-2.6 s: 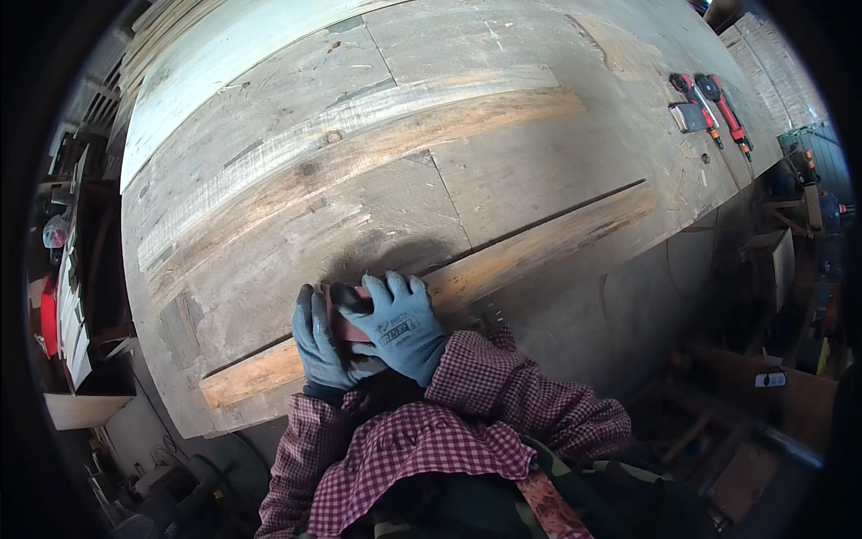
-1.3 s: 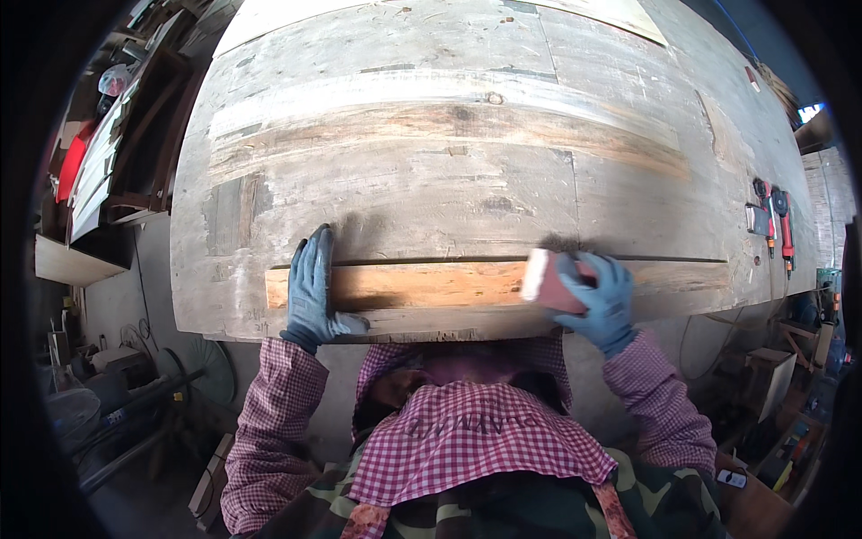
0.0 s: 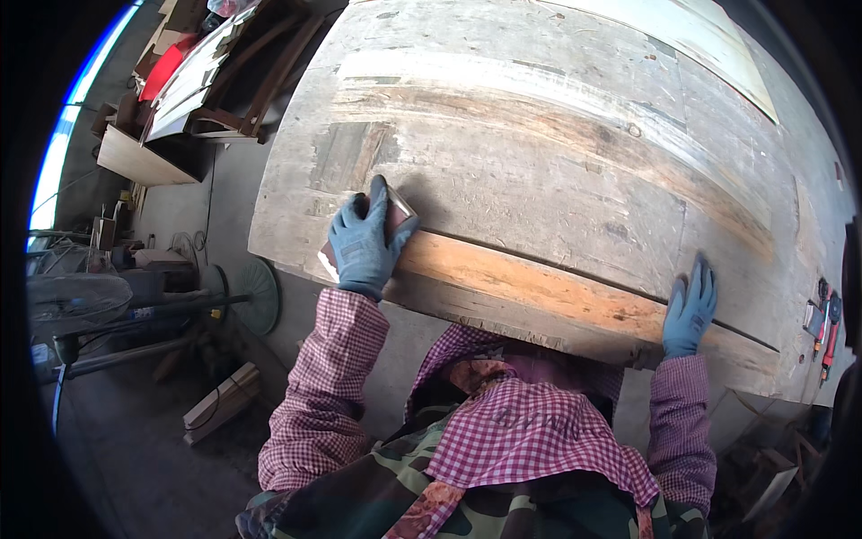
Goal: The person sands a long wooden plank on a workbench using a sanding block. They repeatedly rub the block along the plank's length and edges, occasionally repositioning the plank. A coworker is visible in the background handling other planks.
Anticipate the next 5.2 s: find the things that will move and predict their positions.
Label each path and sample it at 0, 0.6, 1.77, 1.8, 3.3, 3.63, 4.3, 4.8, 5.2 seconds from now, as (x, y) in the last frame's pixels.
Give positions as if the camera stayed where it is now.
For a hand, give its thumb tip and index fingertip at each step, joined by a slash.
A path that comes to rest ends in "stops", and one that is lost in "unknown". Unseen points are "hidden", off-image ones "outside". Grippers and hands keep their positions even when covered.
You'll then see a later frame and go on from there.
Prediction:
red sanding block: (369, 234) (456, 267) (475, 264) (446, 264) (364, 210) (348, 269) (355, 213) (410, 221) (584, 273)
orange-toned wooden plank: (539, 287) (568, 292) (572, 291) (570, 291) (540, 275) (562, 277) (548, 255) (563, 255) (568, 257)
left hand: (423, 227)/(393, 179) (506, 283)/(497, 226) (522, 284)/(515, 226) (497, 271)/(480, 212) (388, 199)/(352, 183) (369, 269)/(332, 243) (414, 195)/(374, 153) (469, 223)/(442, 165) (627, 307)/(633, 249)
right hand: (681, 283)/(701, 258) (686, 286)/(704, 260) (682, 285)/(698, 260) (682, 286)/(697, 261) (617, 332)/(632, 274) (621, 330)/(642, 272) (620, 292)/(630, 277) (664, 312)/(679, 289) (667, 314)/(681, 297)

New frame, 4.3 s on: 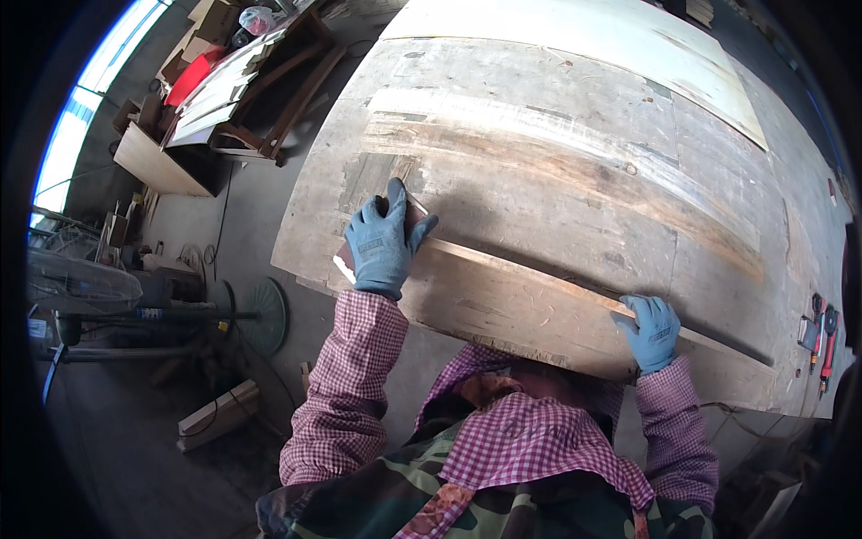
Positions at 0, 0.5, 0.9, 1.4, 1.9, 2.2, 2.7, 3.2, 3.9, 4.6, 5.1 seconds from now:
red sanding block: (381, 236) (432, 246) (585, 297) (419, 227) (619, 304) (618, 303) (608, 294) (650, 298) (558, 268) (625, 294) (645, 303)
orange-toned wooden plank: (552, 283) (565, 284) (570, 286) (591, 302) (597, 300) (600, 299) (589, 296) (589, 294) (576, 291) (571, 288) (567, 290)
left hand: (435, 223)/(401, 183) (484, 250)/(462, 198) (624, 326)/(629, 274) (476, 234)/(458, 181) (646, 343)/(671, 286) (653, 333)/(659, 255) (474, 270)/(466, 240) (463, 264)/(457, 238) (474, 265)/(468, 243) (479, 265)/(472, 247) (481, 269)/(473, 248)
right hand: (618, 315)/(627, 301) (659, 334)/(672, 311) (662, 335)/(674, 319) (650, 338)/(663, 318) (644, 334)/(670, 297) (609, 341)/(636, 298) (602, 326)/(620, 278) (636, 324)/(671, 295) (570, 289)/(577, 258) (617, 319)/(625, 275) (637, 322)/(645, 284)

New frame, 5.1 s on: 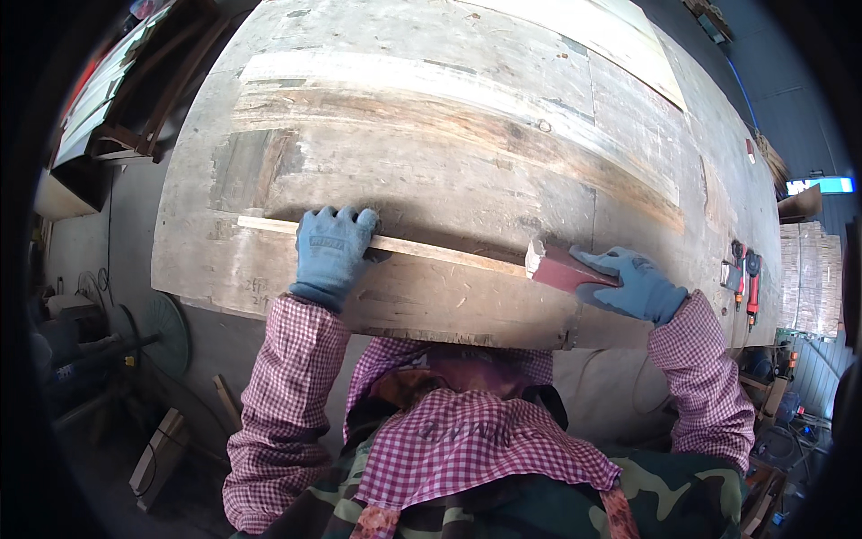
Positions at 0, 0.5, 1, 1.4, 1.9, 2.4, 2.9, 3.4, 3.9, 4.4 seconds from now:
red sanding block: (571, 269) (524, 253) (517, 267) (542, 290) (521, 275) (484, 254) (670, 305) (617, 263) (497, 230) (688, 288)
orange-toned wooden plank: (478, 261) (470, 262) (464, 270) (472, 273) (478, 274) (508, 278) (535, 276) (532, 267) (533, 258) (542, 255)
left hand: (378, 251)/(366, 227) (373, 254)/(366, 227) (399, 255)/(408, 238) (419, 268)/(434, 244) (418, 266)/(435, 244) (412, 274)/(425, 244) (420, 258)/(422, 232) (416, 252)/(417, 230) (418, 250)/(413, 227) (415, 242)/(408, 216)
right hand: (567, 291)/(567, 247) (518, 286)/(546, 238) (509, 307)/(531, 256) (522, 336)/(544, 288) (506, 320)/(526, 275) (474, 308)/(496, 261) (646, 316)/(670, 306) (595, 289)/(624, 271) (483, 272)/(513, 236) (659, 283)/(683, 284)

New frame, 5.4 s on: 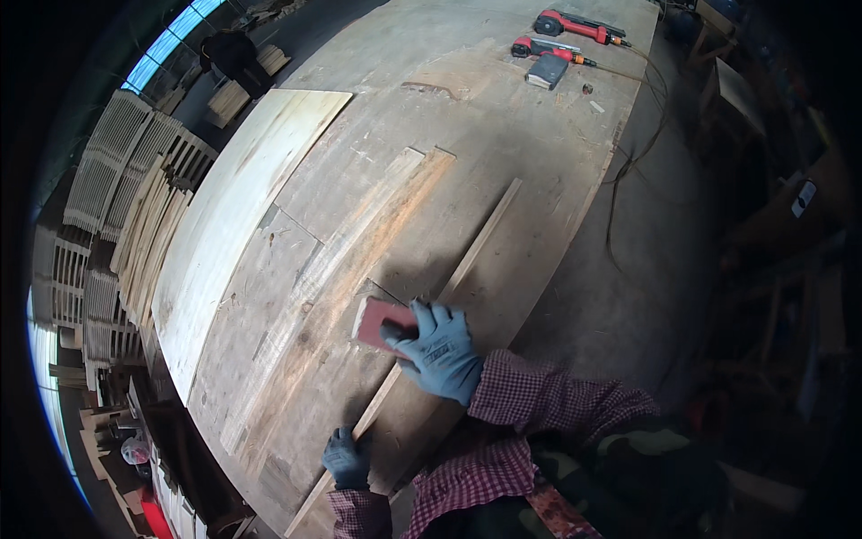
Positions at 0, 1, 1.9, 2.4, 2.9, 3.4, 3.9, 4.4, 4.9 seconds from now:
red sanding block: (391, 327) (383, 364) hidden hidden hidden hidden (517, 205) stops
orange-toned wooden plank: (411, 350) (405, 371) (346, 436) (380, 443) (387, 451) (387, 436) (373, 493) (359, 496) hidden
whitish wooden plank: (307, 288) (307, 288) (307, 288) (313, 315) (315, 321) (327, 329) (384, 420) (390, 465) (387, 440)
left hand: (368, 435)/(352, 427) (372, 434)/(357, 428) (332, 499)/(312, 484) (375, 520)/(355, 501) (385, 519)/(357, 500) (389, 517)/(340, 495) (393, 503)/(354, 512) (396, 500)/(347, 495) (376, 502)/(329, 494)
right hand: (405, 357)/(390, 328) (414, 379)/(391, 354) (419, 191)/(402, 162) (368, 245)/(350, 224) (358, 235)/(336, 239) (359, 274)/(324, 255) (406, 375)/(361, 355) (415, 406)/(360, 394) (409, 378)/(369, 358)

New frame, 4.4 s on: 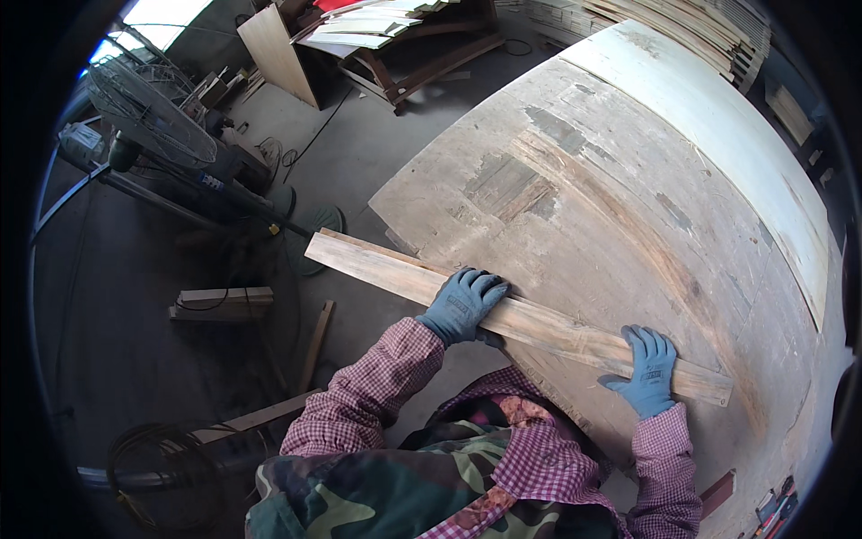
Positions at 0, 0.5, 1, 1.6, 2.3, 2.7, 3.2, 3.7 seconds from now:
red sanding block: (717, 493) (717, 493) hidden hidden (723, 492) (734, 486) (786, 403) (798, 385)
whitish wooden plank: (519, 319) (554, 326) (657, 229) (696, 244) (696, 244) (696, 244) (696, 244) (705, 265)
brown streaked wooden plank: (653, 256) (653, 256) (653, 256) (667, 284) (663, 363) (676, 358) (689, 379) (689, 379)
left hand: (496, 343)/(505, 283) (498, 323)/(515, 268) (647, 237)/(680, 186) (563, 309)/(578, 278) (601, 331)/(633, 279) (598, 336)/(636, 277) (668, 246)/(689, 194) (681, 252)/(695, 206)
right hand: (604, 383)/(630, 331) (639, 391)/(665, 353) (727, 365)/(756, 337) (708, 350)/(742, 315) (702, 478)/(727, 490) (718, 478)/(732, 493) (776, 405)/(786, 403) (785, 386)/(795, 385)

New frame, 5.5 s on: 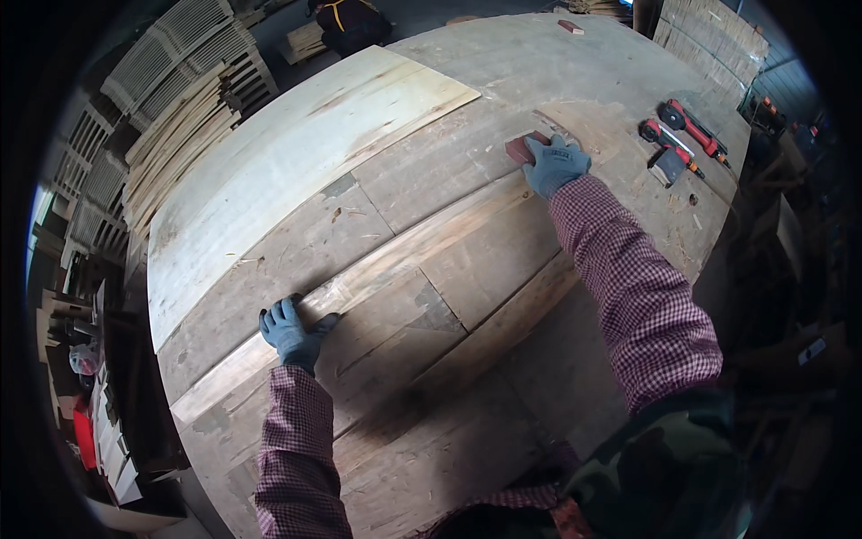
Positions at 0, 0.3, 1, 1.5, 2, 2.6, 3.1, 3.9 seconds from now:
red sanding block: (531, 150) (573, 228) (544, 258) (424, 374) (531, 253) (592, 228) (391, 426) (336, 430)
whitish wooden plank: (361, 279) (349, 283) (337, 273) stops
brown streaked wooden plank: (465, 361) (465, 361) (447, 377) (448, 371) (447, 375) (428, 394) (417, 408) (419, 381)
left hand: (334, 317)/(294, 295) (329, 313)/(300, 283) (375, 464)/(344, 425) (366, 455)/(338, 418) (374, 459)/(347, 417) (383, 460)/(345, 418) (385, 468)/(320, 422) (400, 454)/(363, 424)
right hand: (529, 165)/(532, 140) (564, 256)/(574, 222) (549, 290)/(547, 253) (439, 394)/(421, 361) (525, 283)/(528, 250) (578, 255)/(587, 221) (409, 422)/(393, 386) (498, 290)/(487, 262)

